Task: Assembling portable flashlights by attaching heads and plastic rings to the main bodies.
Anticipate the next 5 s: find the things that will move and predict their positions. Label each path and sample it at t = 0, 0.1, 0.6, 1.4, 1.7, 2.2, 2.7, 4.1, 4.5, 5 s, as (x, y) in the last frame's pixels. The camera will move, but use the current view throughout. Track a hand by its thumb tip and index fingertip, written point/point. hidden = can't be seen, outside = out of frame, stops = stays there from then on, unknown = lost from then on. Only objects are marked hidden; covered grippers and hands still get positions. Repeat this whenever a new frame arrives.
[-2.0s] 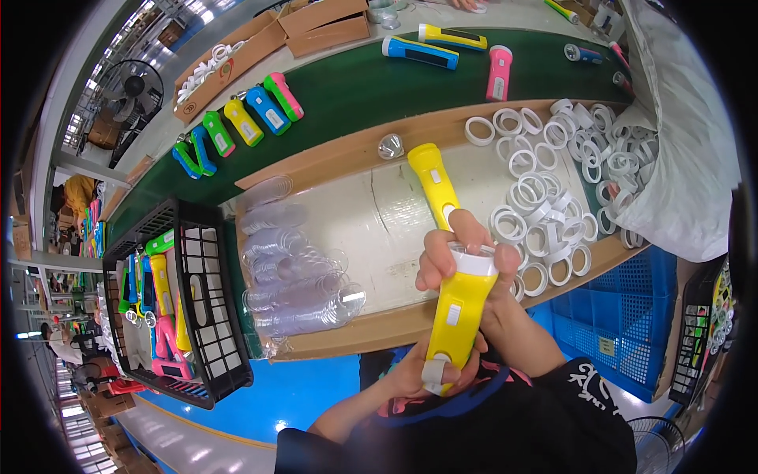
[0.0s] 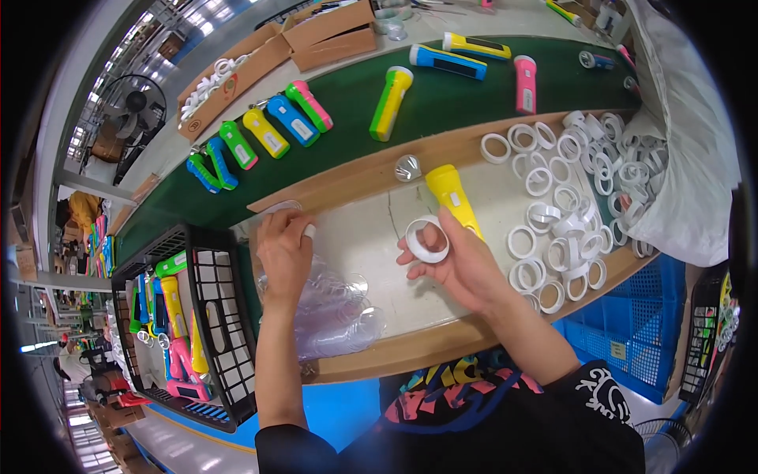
pink and green flashlight: (310, 105) (310, 105) (304, 95) (364, 239) (411, 300) (393, 300) (393, 311) (414, 290) (436, 275) (450, 307)
white plastic ring: (428, 239) (402, 251) (413, 236) (423, 218) (417, 226) (423, 249) (442, 264) hidden (457, 237) (458, 249)
left hand: (301, 230)/(305, 219) (308, 235)/(313, 223) (335, 116)/(324, 104) (317, 328)/(341, 301) (347, 366)/(391, 342) (338, 354)/(361, 309) (352, 352)/(348, 304) (366, 326)/(396, 297) (395, 316)/(402, 277) (436, 334)/(433, 307)
right hand: (442, 213)/(429, 246) (419, 220)/(410, 251) (430, 207)/(415, 238) (445, 193)/(411, 201) (437, 201)/(407, 202) (430, 219)/(406, 217) (448, 224)/(407, 221) (431, 232)/(404, 241) (453, 207)/(424, 230) (478, 244)/(444, 224)

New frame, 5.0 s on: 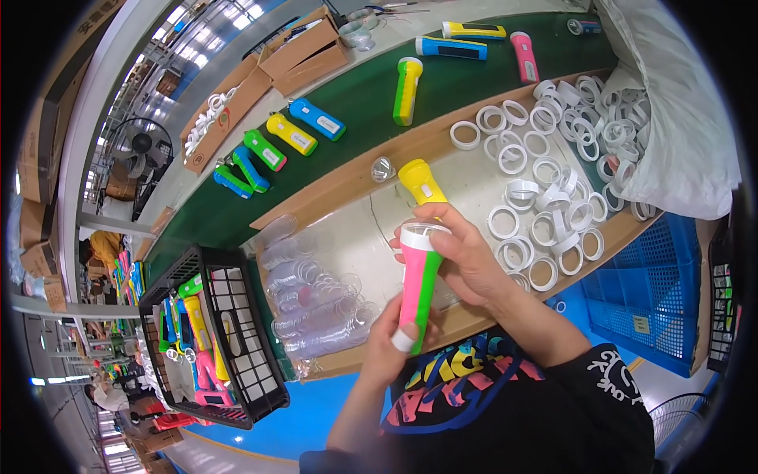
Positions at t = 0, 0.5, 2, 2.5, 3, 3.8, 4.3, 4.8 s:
pink and green flashlight: (418, 290) (431, 299) (431, 314) (418, 272) (411, 276) (420, 282) (434, 296) (431, 260)
white plastic ring: (424, 236) (446, 253) (426, 252) (438, 224) (437, 220) (453, 230) (468, 254) (463, 241)
left hand: (420, 320)/(421, 295) (447, 341)/(439, 308) (430, 343)/(446, 322) (426, 309)/(396, 264) (413, 314)/(386, 268) (423, 315)/(396, 270) (427, 328)/(411, 277) (389, 295)/(420, 249)
right hand: (438, 228)/(413, 214) (443, 260)/(438, 242) (426, 250)/(417, 239) (444, 219)/(420, 206) (449, 211)/(426, 210) (483, 217)/(434, 218) (477, 264)/(457, 232) (444, 215)/(421, 221)

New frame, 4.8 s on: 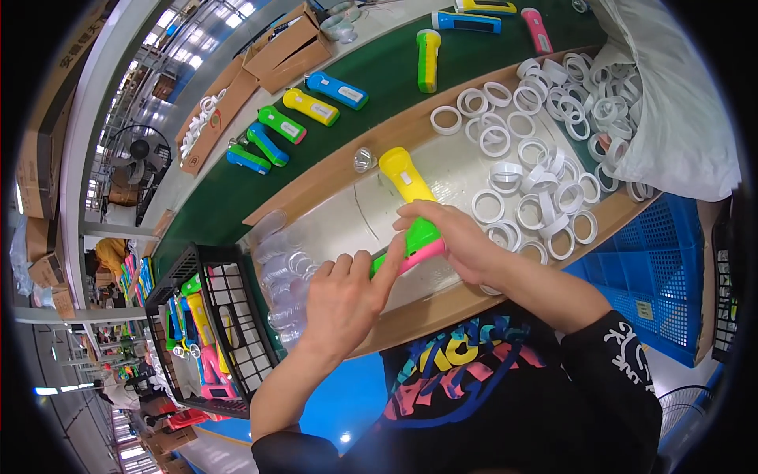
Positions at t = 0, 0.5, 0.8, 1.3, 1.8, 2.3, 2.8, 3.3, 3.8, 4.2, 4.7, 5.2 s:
pink and green flashlight: (406, 249) (405, 245) (416, 234) (417, 294) (403, 276) (338, 116) (429, 56) stops
blue and green flashlight: (336, 90) (336, 90) (336, 90) (336, 90) (336, 90) (336, 90) (332, 66) (271, 127) (339, 201) (350, 197) (347, 239) (311, 240)
yellow and green flashlight: (310, 107) (310, 107) (310, 107) (310, 107) (310, 107) (310, 107) (310, 107) (254, 132) (252, 166) stops
green and pink flashlight: (282, 124) (282, 124) (282, 124) (282, 124) (282, 124) (282, 124) (282, 124) (242, 146) (227, 187) stops
blue and green flashlight: (267, 143) (267, 143) (267, 143) (267, 143) (267, 143) (267, 143) (267, 143) (239, 176) (223, 210) stops
blue and green flashlight: (248, 159) (248, 159) (248, 159) (248, 159) (248, 159) (248, 159) (248, 159) (228, 195) (213, 228) stops
white plastic ring: (437, 229) (435, 218) (432, 225) (425, 237) (417, 211) (344, 83) (434, 31) stops
white plastic ring: hidden hidden hidden hidden hidden (444, 119) (441, 139) (427, 133) (353, 213) (362, 218) (384, 194) (385, 190)
left hand: (370, 285)/(395, 238) (384, 287)/(396, 237) (391, 276)/(403, 225) (412, 306)/(429, 281) (382, 286)/(422, 274) (347, 144)/(332, 119) (379, 72)/(352, 58) (291, 148)/(284, 128) (333, 220)/(315, 181) (309, 235)/(312, 229) (356, 231)/(344, 200) (316, 269)/(298, 233)
right hand: (419, 203)/(399, 209) (427, 199)/(401, 213) (425, 179)/(409, 205) (437, 218)/(398, 220) (426, 190)/(398, 194) (443, 171)/(443, 138) (444, 162)/(446, 149) (427, 155)/(437, 145) (364, 197)/(358, 209) (379, 188)/(365, 212) (407, 167)/(392, 193) (410, 164)/(387, 182)

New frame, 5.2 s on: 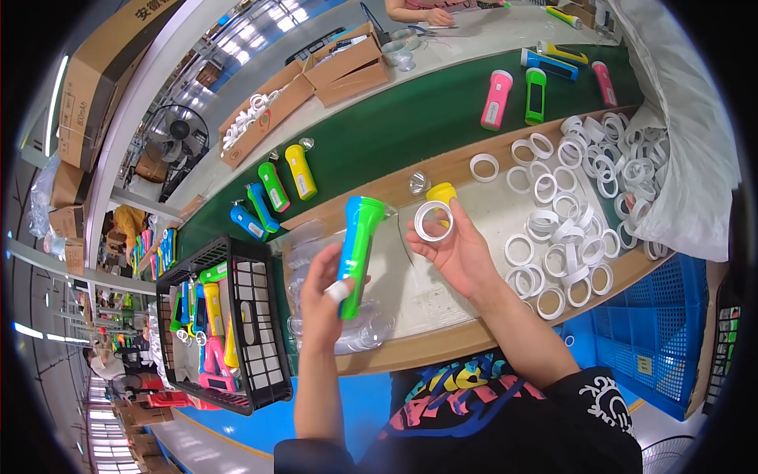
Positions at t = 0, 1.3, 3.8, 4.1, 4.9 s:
blue and green flashlight: (358, 255) (367, 273) (426, 281) (435, 300) (453, 294)
white plastic ring: (434, 222) (430, 235) (462, 253) (458, 247) (471, 260)
left hand: (355, 283)/(343, 246) (355, 314)/(355, 278) (414, 310)/(412, 276) (406, 298)/(446, 300) (449, 333)/(434, 290)
right hand: (459, 201)/(435, 214) (439, 214)/(419, 212) (457, 223)/(433, 227) (475, 247)/(447, 223) (459, 261)/(465, 255)

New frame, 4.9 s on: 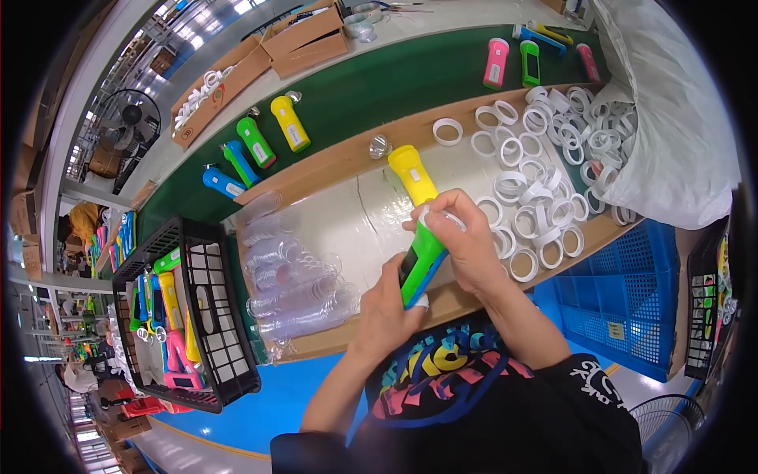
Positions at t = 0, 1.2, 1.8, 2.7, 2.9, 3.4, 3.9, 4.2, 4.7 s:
blue and green flashlight: (424, 261) (413, 248) (411, 275) (451, 285) (454, 303) (413, 259) (364, 113) (410, 87) (410, 87)
white plastic ring: (443, 220) (445, 230) (451, 250) (461, 227) (468, 236) (427, 203) (364, 74) (403, 65) (403, 65)
left hand: (421, 305)/(402, 259) (370, 275)/(380, 238) (383, 321)/(395, 252) (472, 337)/(464, 298) (455, 365)/(476, 322) (400, 278)/(406, 255) (340, 129)/(335, 117) (282, 220)/(278, 191) (286, 234)/(291, 226)
right hand: (430, 223)/(435, 218) (413, 191)/(397, 213) (438, 231)/(404, 211) (483, 215)/(449, 205) (501, 221)/(467, 225) (457, 192)/(429, 189) (523, 441)/(477, 439) (508, 410)/(452, 397) (429, 237)/(425, 204)

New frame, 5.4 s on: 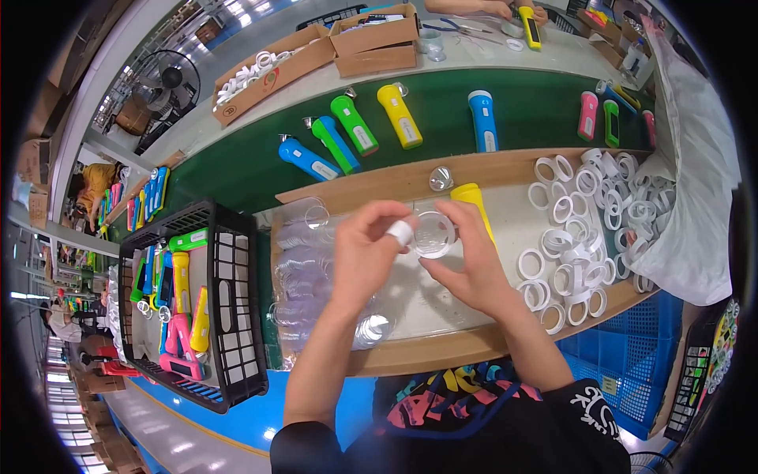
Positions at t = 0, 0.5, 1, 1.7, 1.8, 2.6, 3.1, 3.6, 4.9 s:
yellow and green flashlight: (473, 206) (457, 217) (397, 266) (394, 279) (404, 285) (442, 319) (465, 255) (459, 280) (490, 134)
yellow and green flashlight: (399, 115) (399, 115) (399, 115) (399, 115) (399, 115) (399, 115) (399, 115) (399, 115) (440, 107)
white plastic ring: (432, 235) (458, 212) (437, 219) (434, 262) (457, 267) (476, 249) (485, 241) (474, 231) (495, 107)
left hand: (411, 220)/(407, 212) (473, 262)/(475, 238) (380, 322)/(371, 260) (344, 330)/(388, 272) (347, 336)/(402, 283) (396, 361)/(440, 304) (426, 292)/(472, 268) (432, 286)/(467, 281) (459, 128)/(445, 109)
right hand: (430, 261)/(437, 208) (468, 235)/(486, 183) (452, 244)/(469, 185) (441, 288)/(435, 236) (456, 295)/(448, 229) (493, 292)/(444, 276) (486, 207)/(470, 226) (517, 214)/(486, 196) (516, 214)/(528, 207)

